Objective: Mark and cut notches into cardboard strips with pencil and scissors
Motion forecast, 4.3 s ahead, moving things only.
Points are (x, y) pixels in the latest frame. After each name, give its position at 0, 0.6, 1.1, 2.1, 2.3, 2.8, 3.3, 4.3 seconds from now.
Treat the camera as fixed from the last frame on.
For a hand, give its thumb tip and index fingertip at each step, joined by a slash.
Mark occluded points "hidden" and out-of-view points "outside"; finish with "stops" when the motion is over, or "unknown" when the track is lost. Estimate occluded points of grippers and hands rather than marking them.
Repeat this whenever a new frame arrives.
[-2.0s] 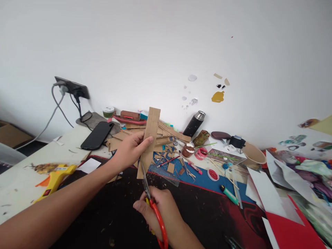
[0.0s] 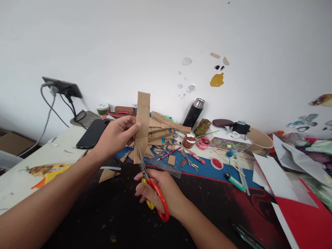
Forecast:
brown cardboard strip: (142, 127) (145, 129) (145, 130) (146, 131) (146, 131) (145, 130) (147, 132) (148, 133)
left hand: (148, 126)/(137, 130) (152, 128)/(140, 134) (149, 129)/(140, 135) (151, 129)/(141, 134) (151, 130)/(142, 134) (151, 130)/(140, 134) (151, 130)/(142, 135) (153, 132)/(150, 133)
right hand: (128, 189)/(134, 181) (128, 184)/(137, 185) (132, 182)/(140, 187) (140, 178)/(152, 188) (141, 177)/(152, 188) (142, 178)/(151, 187) (128, 191)/(139, 191) (134, 183)/(141, 190)

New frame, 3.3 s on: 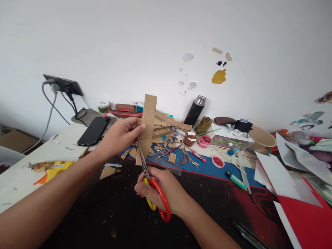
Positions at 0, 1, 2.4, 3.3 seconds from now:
left hand: (151, 127)/(142, 133) (154, 129)/(150, 130) (153, 129)/(151, 130) (153, 131)/(147, 134)
right hand: (128, 188)/(139, 187) (134, 180)/(141, 187) (141, 180)/(150, 188) (141, 181)/(150, 189)

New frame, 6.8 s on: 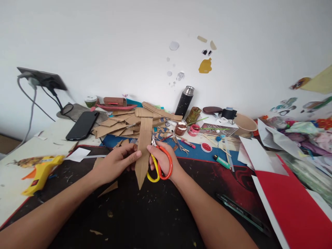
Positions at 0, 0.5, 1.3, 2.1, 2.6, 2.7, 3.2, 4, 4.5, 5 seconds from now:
brown cardboard strip: (144, 150) (154, 138) (144, 132) (132, 129) (132, 128) (135, 128) (127, 134) (125, 139) stops
red and yellow handled scissors: (157, 157) (164, 150) (170, 144) (169, 145) (167, 145) (167, 145) (159, 150) (152, 158) stops
left hand: (146, 155)/(139, 160) (147, 161)/(138, 167) (122, 135)/(120, 131) (110, 128)/(108, 125) (113, 130)/(104, 117) (110, 125)/(108, 121) (120, 128)/(117, 129) (124, 133)/(120, 127) stops
right hand: (144, 144)/(149, 152) (157, 135)/(160, 145) (163, 134)/(165, 141) (162, 132)/(164, 146) (159, 134)/(163, 144) (160, 133)/(164, 143) (148, 142)/(154, 149) (140, 149)/(148, 156) stops

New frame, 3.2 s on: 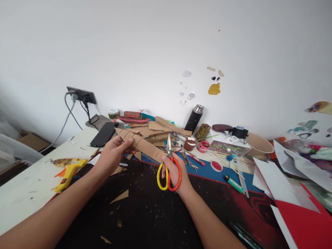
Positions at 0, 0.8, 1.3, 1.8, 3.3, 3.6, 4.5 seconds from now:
red and yellow handled scissors: (169, 163) (162, 170) (161, 171) (161, 171) stops
left hand: (138, 139)/(134, 139) (140, 144)/(136, 138) (141, 145)/(136, 138) (141, 144)/(136, 139) (140, 144)/(137, 139) (139, 143)/(136, 139) (143, 147)/(141, 143)
right hand: (160, 154)/(165, 162) (152, 160)/(158, 168) (151, 162)/(158, 168) (150, 162)/(157, 169) (149, 162)/(155, 170) stops

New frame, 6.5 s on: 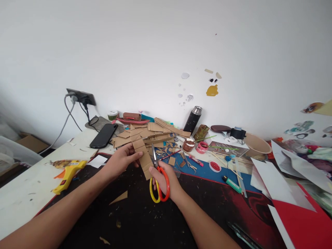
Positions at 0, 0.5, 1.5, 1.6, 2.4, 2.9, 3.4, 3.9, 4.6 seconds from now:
brown cardboard strip: (143, 154) (142, 153) (143, 153) (143, 153) (143, 154) (143, 153) (143, 151) (136, 145) (137, 145)
left hand: (148, 155)/(143, 152) (147, 155)/(144, 151) (148, 156)/(144, 153) (149, 156)/(144, 154) (149, 158)/(145, 155) (150, 158)/(146, 154) (147, 156)/(147, 150) (139, 148)/(141, 144) (139, 151)/(138, 148)
right hand: (145, 166)/(152, 173) (145, 166)/(152, 173) (146, 166)/(151, 173) (145, 166)/(151, 173) (145, 166)/(150, 172) (145, 166)/(151, 172) (144, 165)/(150, 173) (148, 163)/(151, 171) (151, 160)/(154, 169)

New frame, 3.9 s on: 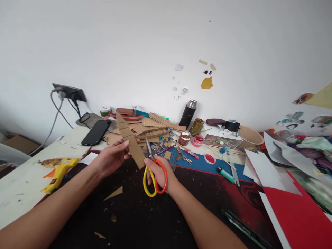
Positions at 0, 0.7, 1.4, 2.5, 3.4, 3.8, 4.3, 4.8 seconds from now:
brown cardboard strip: (130, 140) (131, 141) (128, 143) (131, 141) (110, 129) (114, 127) (128, 116) (133, 118)
red and yellow handled scissors: (153, 167) (155, 165) (154, 167) (154, 167) (148, 174) (153, 165) (154, 163) (155, 163)
left hand: (133, 144)/(135, 139) (132, 146)/(132, 143) (136, 140)/(131, 143) (147, 155)/(142, 156) (125, 132)/(120, 141) (129, 130)/(126, 137) (142, 123)/(136, 128) (148, 130)/(141, 133)
right hand: (142, 157)/(146, 166) (146, 155)/(150, 163) (144, 156)/(146, 166) (142, 157)/(145, 164) (152, 158)/(132, 164) (155, 150)/(138, 158) (147, 154)/(141, 159) (145, 156)/(142, 159)

